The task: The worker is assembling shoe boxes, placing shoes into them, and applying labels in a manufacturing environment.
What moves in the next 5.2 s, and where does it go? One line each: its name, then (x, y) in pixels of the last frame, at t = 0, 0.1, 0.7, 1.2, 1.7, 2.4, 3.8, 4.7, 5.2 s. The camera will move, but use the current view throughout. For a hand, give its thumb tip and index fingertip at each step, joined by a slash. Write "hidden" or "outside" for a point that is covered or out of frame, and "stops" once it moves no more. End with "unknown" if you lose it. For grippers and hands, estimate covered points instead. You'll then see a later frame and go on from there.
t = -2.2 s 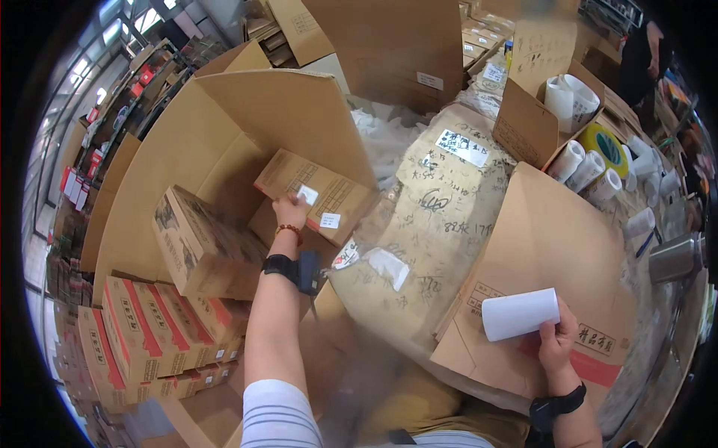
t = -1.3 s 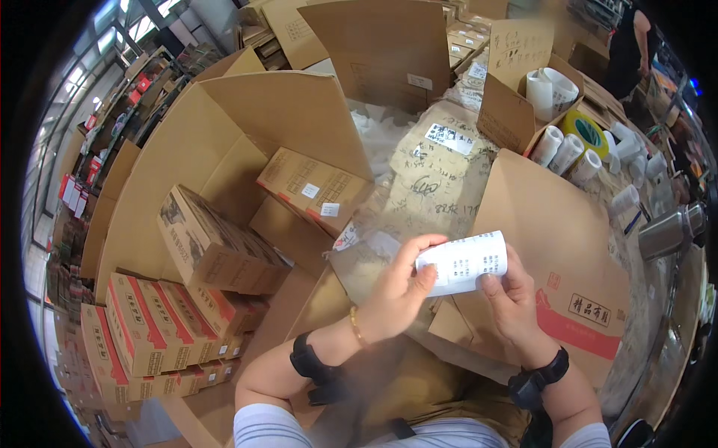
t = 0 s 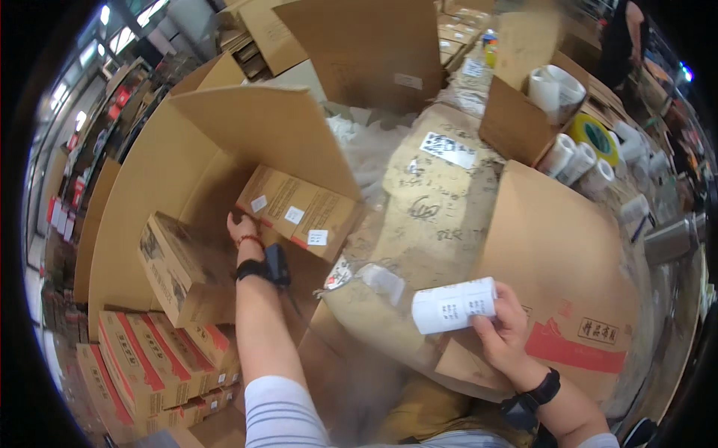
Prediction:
white label roll: (454, 306) (455, 300) (622, 187) (595, 177) (612, 190) stops
white label roll: (634, 211) (634, 211) (634, 211) (634, 211) (638, 211) (440, 417) (375, 342) (393, 331) (376, 342)
small white sticker: hidden hidden hidden hidden hidden hidden hidden (266, 321) (221, 315)
left hand: (224, 217)/(209, 215) (233, 211)/(224, 205) (452, 367)/(443, 320) (444, 393)/(443, 370) (448, 399)/(448, 382) (427, 420)/(408, 395) (240, 311)/(228, 303) (270, 327)/(264, 321) (234, 302)/(230, 293)
right hand: (469, 322)/(468, 309) (473, 317)/(471, 301) (629, 200)/(633, 194) (603, 171)/(609, 155) (639, 222)/(644, 211) (461, 421)/(457, 408) (384, 344)/(382, 335) (406, 332)/(405, 326) (394, 341)/(394, 334)

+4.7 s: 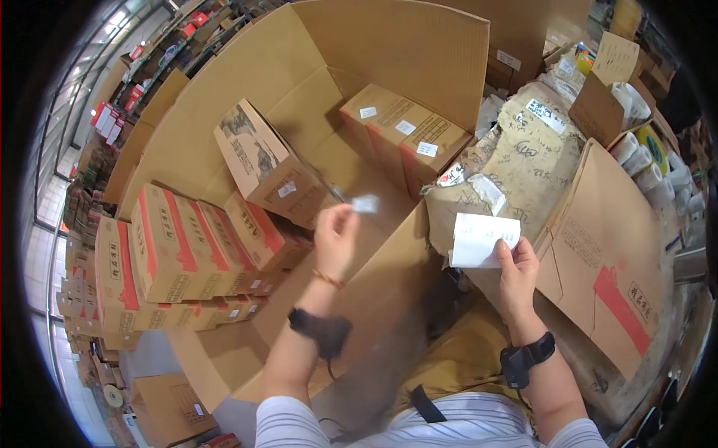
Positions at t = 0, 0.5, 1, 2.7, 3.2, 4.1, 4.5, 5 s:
white label roll: (486, 241) (463, 253) (471, 257) (442, 264) (463, 245) (460, 250) (465, 248) (467, 248)
small white sticker: (365, 204) (294, 205) (299, 201) stops
small white sticker: hidden hidden hidden hidden (335, 235) (320, 230) (335, 205) (335, 240)
left hand: (354, 221)/(349, 213) (311, 197)/(305, 191) (354, 214)/(356, 203) (425, 277)/(420, 254) (338, 241)/(331, 209) (313, 221)/(308, 214) (329, 208)/(325, 209) (327, 229)/(308, 237)
right hand: (500, 242)/(497, 239) (482, 253)/(481, 249) (484, 255)/(479, 249) (450, 273)/(456, 270) (477, 246)/(483, 245) (473, 256)/(478, 250) (478, 255)/(482, 251) (481, 253)/(485, 249)

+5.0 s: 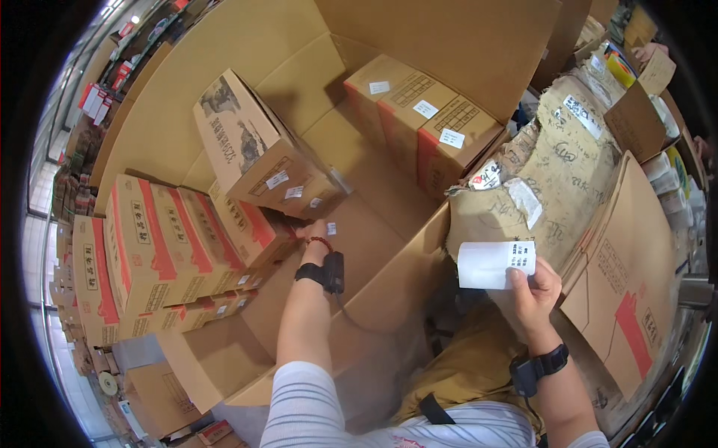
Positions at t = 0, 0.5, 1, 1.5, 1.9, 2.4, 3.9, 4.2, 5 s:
white label roll: (496, 264) (493, 267) (488, 268) (492, 269) (492, 273) (493, 274) (494, 270) (477, 253) (622, 300)
small white sticker: (331, 228) (309, 219) (328, 223) (330, 225) (339, 222) (322, 215) hidden hidden hidden
left hand: (323, 217)/(301, 225) (319, 219)/(307, 206) (331, 225)/(325, 214) (324, 223)/(324, 218) (330, 231)/(332, 222) (331, 228)/(322, 217) (296, 203)/(300, 202) (337, 217)/(336, 199) (573, 360)/(591, 311)
right hand: (509, 271)/(513, 265) (507, 271)/(511, 266) (503, 273)/(508, 269) (506, 276)/(510, 271) (504, 278)/(511, 273) (504, 281)/(511, 274) (508, 276)/(514, 273) (501, 262)/(502, 259) (644, 316)/(647, 308)

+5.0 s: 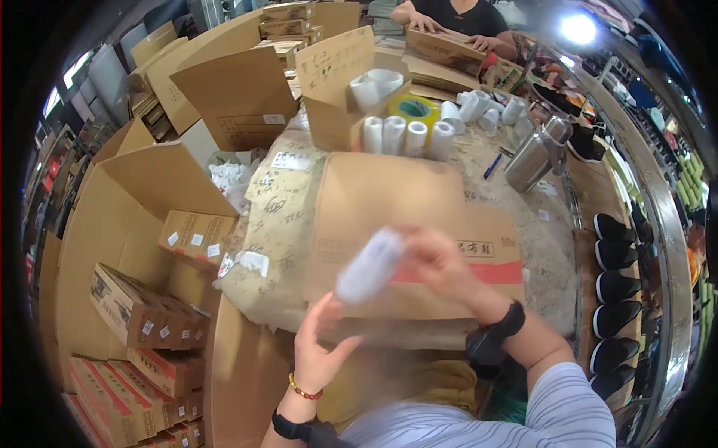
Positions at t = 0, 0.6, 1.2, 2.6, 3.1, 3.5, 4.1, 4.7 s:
white label roll: (369, 267) (470, 148) (469, 147) hidden hidden hidden hidden hidden
white label roll: hidden hidden hidden (383, 165) (260, 368) (216, 415) (221, 417) (225, 429)
left hand: (358, 339)/(331, 298) (367, 355)/(360, 327) (378, 349)/(371, 324) (360, 351)/(327, 310) (266, 379)/(229, 355) (215, 425)/(198, 408) (216, 429)/(210, 433) (220, 432)/(192, 428)
right hand: (399, 260)/(396, 252) (472, 149)/(476, 135) (474, 144)/(478, 128) (404, 158)/(401, 152) (281, 357)/(269, 354) (228, 417)/(221, 411) (233, 421)/(229, 409) (238, 428)/(230, 421)

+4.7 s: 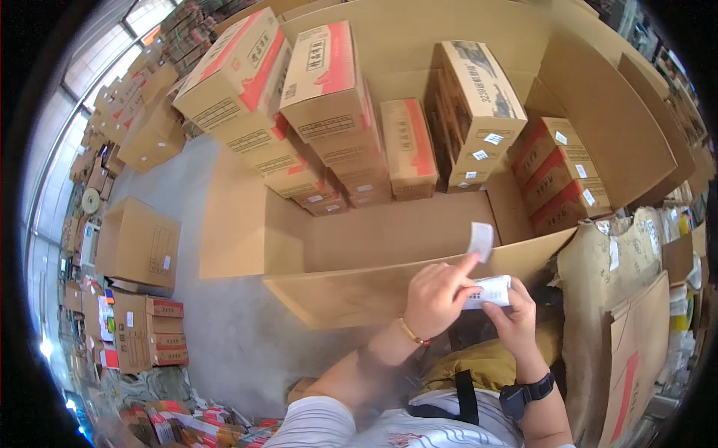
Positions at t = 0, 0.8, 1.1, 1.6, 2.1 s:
white label roll: (485, 292) (485, 295) (486, 297) (487, 304) (505, 288)
small white sticker: hidden (216, 112) (241, 105) stops
small white sticker: (480, 241) (178, 147) (232, 139) (276, 130) (280, 125)
left hand: (475, 287)/(472, 254) (225, 113)/(187, 144) (223, 137)/(219, 148) (263, 143)/(262, 154) (493, 296)/(496, 257)
right hand: (485, 303)/(489, 292) (494, 303)/(494, 297) (494, 306)/(491, 302) (490, 320)/(489, 310) (511, 314)/(516, 291)

